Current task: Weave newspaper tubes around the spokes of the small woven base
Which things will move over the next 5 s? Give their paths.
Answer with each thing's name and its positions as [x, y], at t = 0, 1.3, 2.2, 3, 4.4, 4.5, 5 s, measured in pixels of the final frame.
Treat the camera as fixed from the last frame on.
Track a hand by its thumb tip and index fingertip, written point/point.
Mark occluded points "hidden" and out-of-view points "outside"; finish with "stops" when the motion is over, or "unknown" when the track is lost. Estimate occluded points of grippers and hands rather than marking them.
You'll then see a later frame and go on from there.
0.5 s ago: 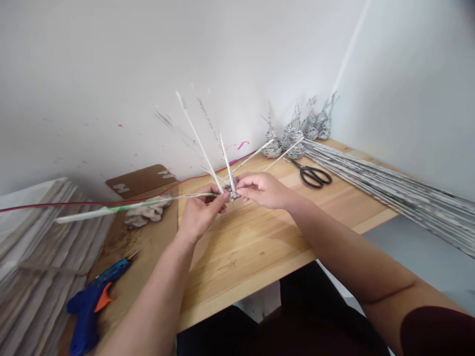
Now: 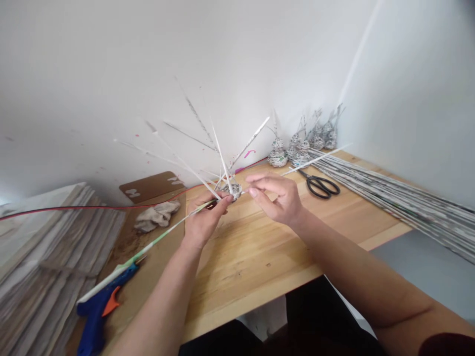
small woven newspaper base with long spokes: [232, 192] [236, 199] [239, 204] [239, 202] [240, 207] stops
left hand: [232, 197]/[230, 198] [240, 206]/[236, 200] [244, 215]/[238, 202] [238, 209]/[235, 201] [242, 212]/[236, 212] [243, 211]/[237, 213] [241, 213]/[240, 215]
right hand: [250, 192]/[245, 193] [241, 205]/[245, 195] [242, 204]/[247, 204] [243, 208]/[247, 202] [243, 199]/[245, 197] [242, 202]/[244, 202] [239, 207]/[243, 209]

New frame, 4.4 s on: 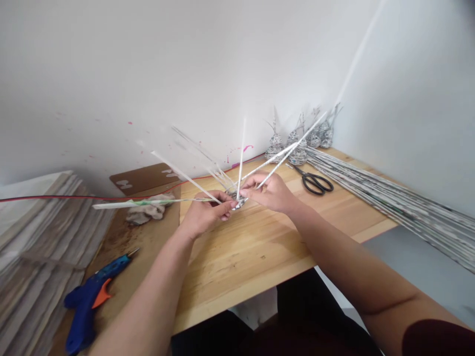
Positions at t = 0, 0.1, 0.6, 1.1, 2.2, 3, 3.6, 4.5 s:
small woven newspaper base with long spokes: [237, 201] [237, 202] [237, 202] [239, 204] [233, 204] [232, 200] [229, 201] [237, 191]
left hand: [240, 205]/[233, 206] [240, 204]/[234, 207] [238, 207]/[237, 209] [239, 212]/[236, 213] [228, 203]/[224, 203] [231, 204]/[228, 198] [230, 194]/[229, 197] [212, 178]/[216, 186]
right hand: [241, 192]/[243, 191] [240, 196]/[241, 195] [236, 200]/[240, 202] [247, 215]/[238, 205] [242, 199]/[245, 198] [239, 196]/[243, 196] [235, 198]/[240, 196] [245, 184]/[251, 186]

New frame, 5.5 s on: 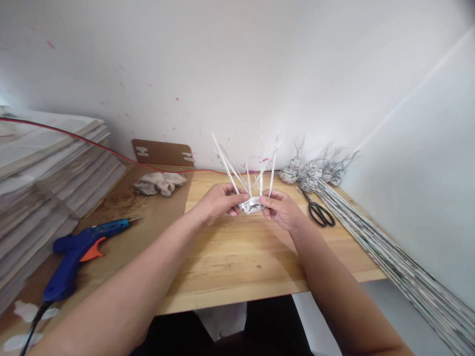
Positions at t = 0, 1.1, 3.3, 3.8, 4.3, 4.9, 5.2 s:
small woven newspaper base with long spokes: [251, 205] [247, 205] [254, 213] stops
blue hot glue gun with orange trigger: [79, 244] [79, 244] hidden [281, 234] stops
left hand: [255, 198]/[247, 199] [250, 201]/[244, 201] [255, 212]/[255, 212] stops
right hand: [258, 198]/[260, 201] [261, 186]/[266, 180] unknown

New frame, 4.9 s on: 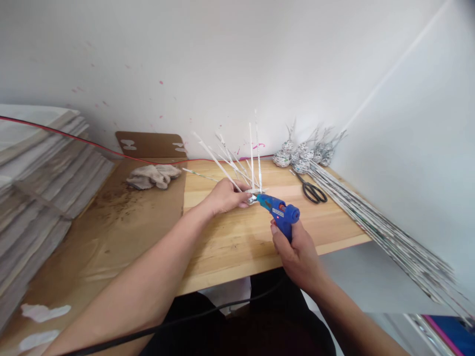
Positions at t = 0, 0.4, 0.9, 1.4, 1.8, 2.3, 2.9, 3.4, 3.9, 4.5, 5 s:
small woven newspaper base with long spokes: [253, 197] [253, 197] [254, 195] [256, 196] [256, 196] [252, 185] [252, 189] stops
blue hot glue gun with orange trigger: [281, 213] [282, 213] [289, 215] [72, 195] [83, 242] stops
left hand: [253, 197]/[256, 196] [254, 197]/[257, 195] [254, 195]/[257, 192] [254, 195]/[259, 191] [259, 199]/[261, 194] [252, 185]/[252, 181] [254, 184]/[249, 185] [254, 188]/[250, 185] [252, 191]/[250, 183] [251, 193]/[246, 184] [250, 189]/[245, 190]
right hand: [273, 225]/[273, 215] [275, 227]/[275, 219] [280, 234]/[281, 218] outside outside/[44, 301] [249, 189]/[261, 169] [250, 194]/[254, 185] [249, 194]/[252, 188] stops

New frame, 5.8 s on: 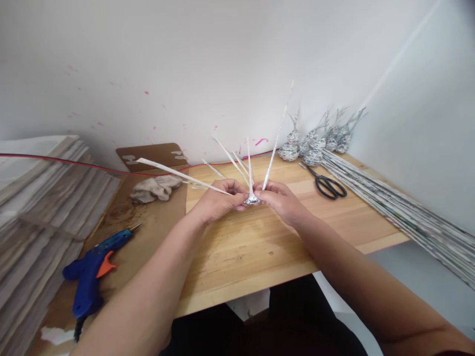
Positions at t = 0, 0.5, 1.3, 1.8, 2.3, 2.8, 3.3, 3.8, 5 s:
small woven newspaper base with long spokes: [252, 199] [252, 199] [256, 195] [262, 184] [261, 187] [258, 191] [258, 192] [257, 194] [255, 184]
left hand: [250, 196]/[244, 196] [252, 199]/[245, 198] [252, 192]/[250, 189] [235, 168]/[236, 184] [254, 179]/[252, 182] [243, 168]/[243, 184] [257, 191]/[253, 179] [257, 196]/[251, 188] [258, 196]/[249, 199]
right hand: [252, 193]/[254, 194] [249, 193]/[252, 196] [259, 186]/[254, 189] [268, 176]/[268, 176] [265, 179]/[262, 178] [262, 182]/[261, 182] [262, 183]/[259, 185] [262, 187]/[260, 189] [259, 194]/[263, 193]

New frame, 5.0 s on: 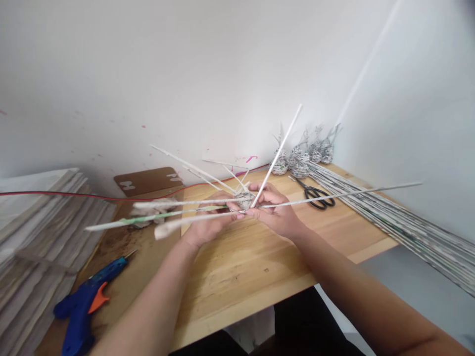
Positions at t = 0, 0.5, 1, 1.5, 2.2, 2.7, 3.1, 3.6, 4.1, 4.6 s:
small woven newspaper base with long spokes: [244, 203] [244, 202] [244, 206] [243, 208] [243, 210] [254, 199] [255, 200] [240, 200] [241, 208] [241, 211]
left hand: [247, 214]/[239, 217] [247, 214]/[240, 218] [246, 215]/[237, 215] [246, 219]/[237, 215] [243, 219]/[246, 203] [246, 208]/[245, 203] [255, 211]/[250, 197] [249, 207]/[242, 199] [249, 214]/[246, 205] [250, 212]/[244, 206]
right hand: [248, 212]/[251, 210] [247, 213]/[249, 210] [249, 207]/[252, 209] [248, 211]/[253, 213] [241, 220]/[243, 198] [256, 191]/[250, 193] [263, 190]/[246, 196] [249, 195]/[246, 210] [252, 201]/[257, 210] [250, 207]/[251, 210]

